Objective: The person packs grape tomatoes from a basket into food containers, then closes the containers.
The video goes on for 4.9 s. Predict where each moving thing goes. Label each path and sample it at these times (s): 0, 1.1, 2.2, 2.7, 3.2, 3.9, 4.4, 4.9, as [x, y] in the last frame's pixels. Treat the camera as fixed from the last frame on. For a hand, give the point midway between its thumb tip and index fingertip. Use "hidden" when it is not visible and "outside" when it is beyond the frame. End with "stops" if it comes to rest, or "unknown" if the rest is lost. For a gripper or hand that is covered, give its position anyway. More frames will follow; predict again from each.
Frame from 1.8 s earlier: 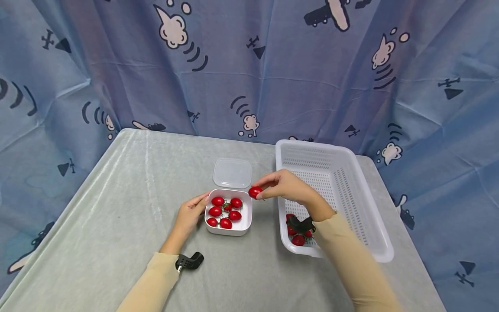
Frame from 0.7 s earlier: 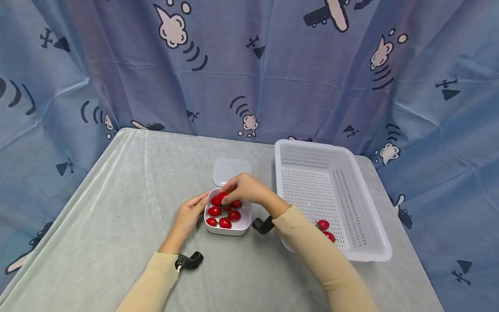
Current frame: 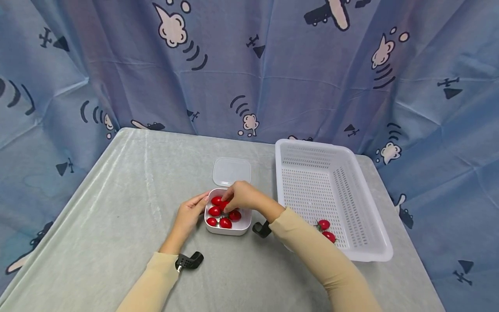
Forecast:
red grape tomato: [291, 218] [291, 218] [291, 218] [291, 218] [291, 218] [290, 217] [290, 209] [294, 189]
right hand: [232, 208] [255, 192] [303, 194] [301, 201] [298, 210] [298, 217] [298, 210] [302, 190]

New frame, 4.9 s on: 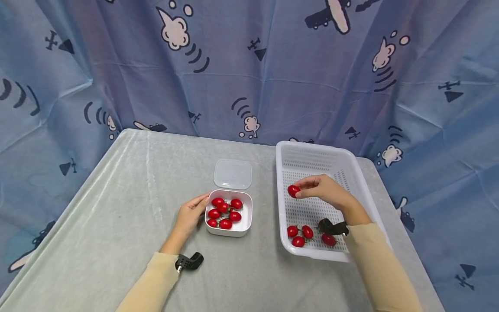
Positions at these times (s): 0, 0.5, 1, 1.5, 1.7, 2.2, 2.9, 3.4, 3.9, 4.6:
red grape tomato: [294, 191] [274, 180] [252, 181] [234, 183] [230, 187] [229, 194] [228, 201] stops
right hand: [302, 192] [284, 182] [262, 181] [243, 184] [238, 188] [238, 197] [238, 202] [241, 190] [280, 181] [312, 198]

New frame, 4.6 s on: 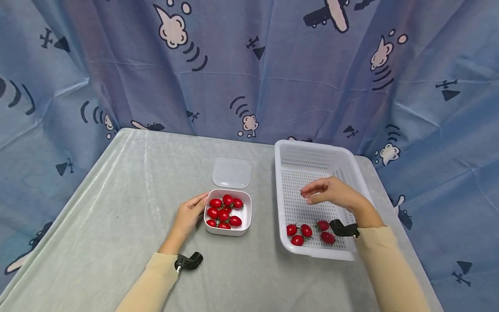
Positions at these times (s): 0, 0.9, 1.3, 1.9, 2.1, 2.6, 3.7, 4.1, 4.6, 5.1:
red grape tomato: [323, 225] [323, 225] [324, 226] [323, 227] [322, 227] [312, 208] [260, 183] [239, 188] [226, 195] [220, 200]
right hand: [311, 197] [326, 216] [328, 221] [328, 227] [328, 228] [318, 208] [269, 184] [247, 189] [233, 196] [225, 202]

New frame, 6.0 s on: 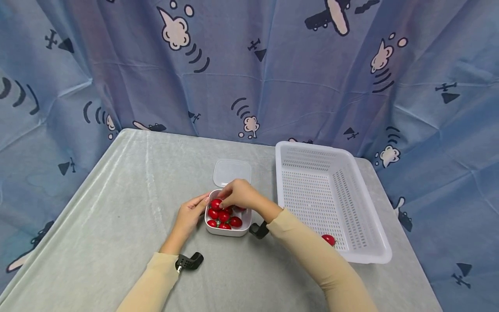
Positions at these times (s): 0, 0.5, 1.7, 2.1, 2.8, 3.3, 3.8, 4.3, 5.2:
right hand: [228, 202] [248, 187] [310, 205] [303, 216] [299, 227] [299, 229] [300, 232] [299, 233] [299, 238]

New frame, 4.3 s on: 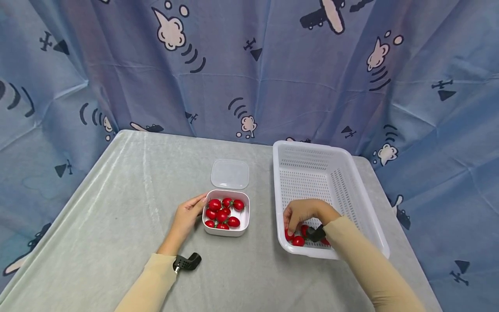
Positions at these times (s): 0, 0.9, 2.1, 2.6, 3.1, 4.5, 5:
red grape tomato: [288, 234] [290, 237] [286, 191] [260, 187] [235, 186] [223, 200] [235, 211]
right hand: [297, 232] [297, 237] [296, 191] [271, 185] [247, 186] [231, 202] [238, 190]

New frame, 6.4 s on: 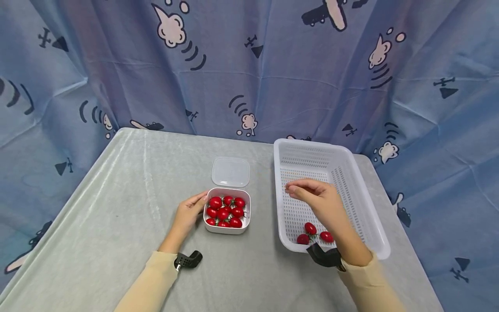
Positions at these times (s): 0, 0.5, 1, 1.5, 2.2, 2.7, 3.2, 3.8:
left hand: [218, 194] [217, 195] [217, 195] [217, 195] [217, 195] [217, 193] [248, 171] [332, 210]
right hand: [296, 187] [347, 192] [381, 197] [394, 207] [381, 212] [380, 213] [378, 213] [375, 214]

